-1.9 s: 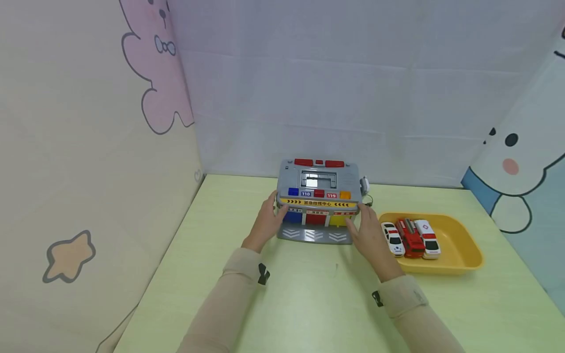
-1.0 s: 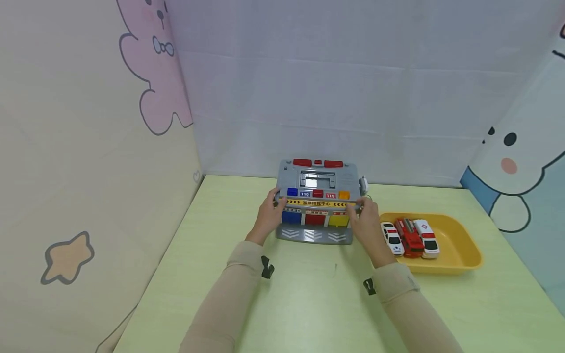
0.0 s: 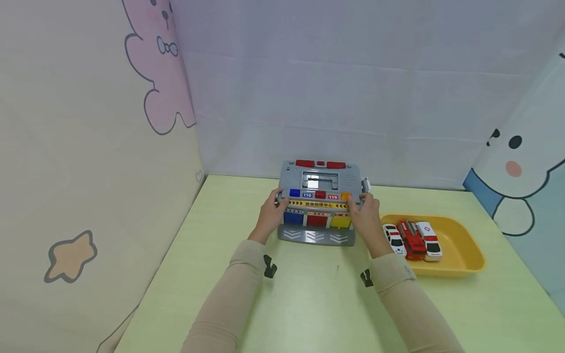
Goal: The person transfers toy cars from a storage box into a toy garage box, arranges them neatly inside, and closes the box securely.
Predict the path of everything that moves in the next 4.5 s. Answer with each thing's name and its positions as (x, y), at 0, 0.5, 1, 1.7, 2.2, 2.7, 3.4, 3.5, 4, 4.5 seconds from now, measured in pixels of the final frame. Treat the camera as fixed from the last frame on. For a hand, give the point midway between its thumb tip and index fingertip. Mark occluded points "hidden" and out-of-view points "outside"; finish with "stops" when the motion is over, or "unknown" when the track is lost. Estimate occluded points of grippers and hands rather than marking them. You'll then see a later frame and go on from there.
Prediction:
right hand: (355, 196) (353, 195) (353, 196) (354, 196) (357, 199) (365, 202) (384, 206) (387, 207) (403, 212) (422, 219)

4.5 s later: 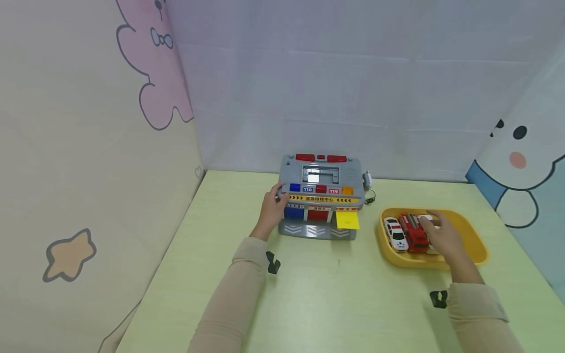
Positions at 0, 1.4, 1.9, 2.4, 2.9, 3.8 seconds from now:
right hand: (424, 214) (438, 230) (433, 230) (430, 231) (431, 230) (438, 229)

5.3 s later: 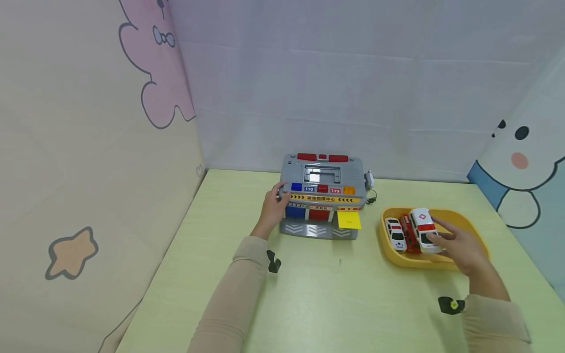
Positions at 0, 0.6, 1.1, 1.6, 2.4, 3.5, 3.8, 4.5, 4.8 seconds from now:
white toy ambulance: (426, 230) (412, 231) (400, 235) (392, 239) (375, 245) (358, 244) (354, 240) (351, 238) (350, 237)
right hand: (428, 224) (414, 227) (402, 231) (393, 234) (376, 241) (359, 238) (357, 234) (353, 231) (352, 229)

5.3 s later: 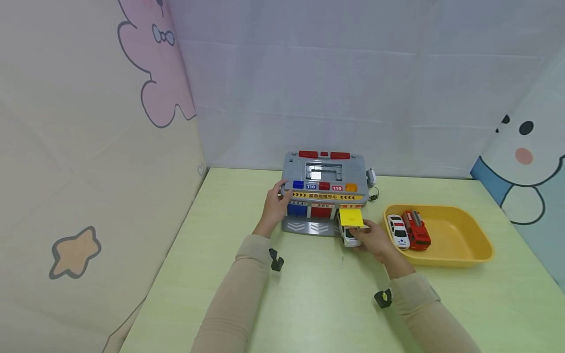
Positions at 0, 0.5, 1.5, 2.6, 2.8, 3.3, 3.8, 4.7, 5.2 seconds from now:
right hand: (352, 225) (354, 231) (353, 228) (353, 221) (355, 219) (357, 216) (359, 215) (360, 197) (358, 200)

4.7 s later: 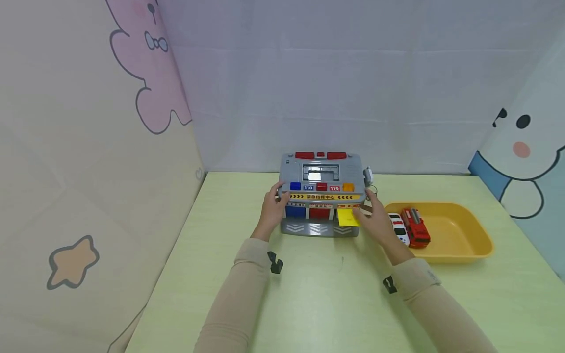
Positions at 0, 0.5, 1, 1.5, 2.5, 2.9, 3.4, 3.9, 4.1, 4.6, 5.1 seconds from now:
right hand: (357, 197) (356, 200) (354, 200) (352, 199) (351, 198) (350, 198) (350, 197) (351, 198) (351, 199) (349, 198) (341, 193)

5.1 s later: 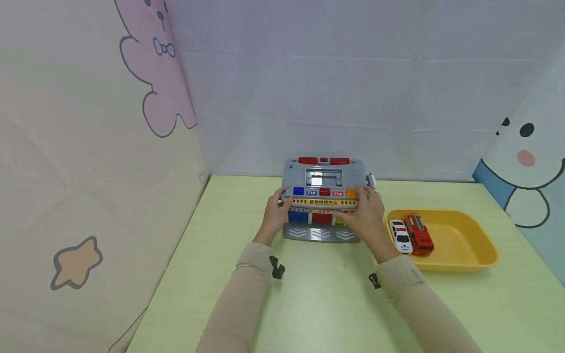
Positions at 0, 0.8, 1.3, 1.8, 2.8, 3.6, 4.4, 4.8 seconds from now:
right hand: (344, 198) (333, 193) (334, 191) (334, 192) (337, 192) (349, 194) (362, 197) (369, 199)

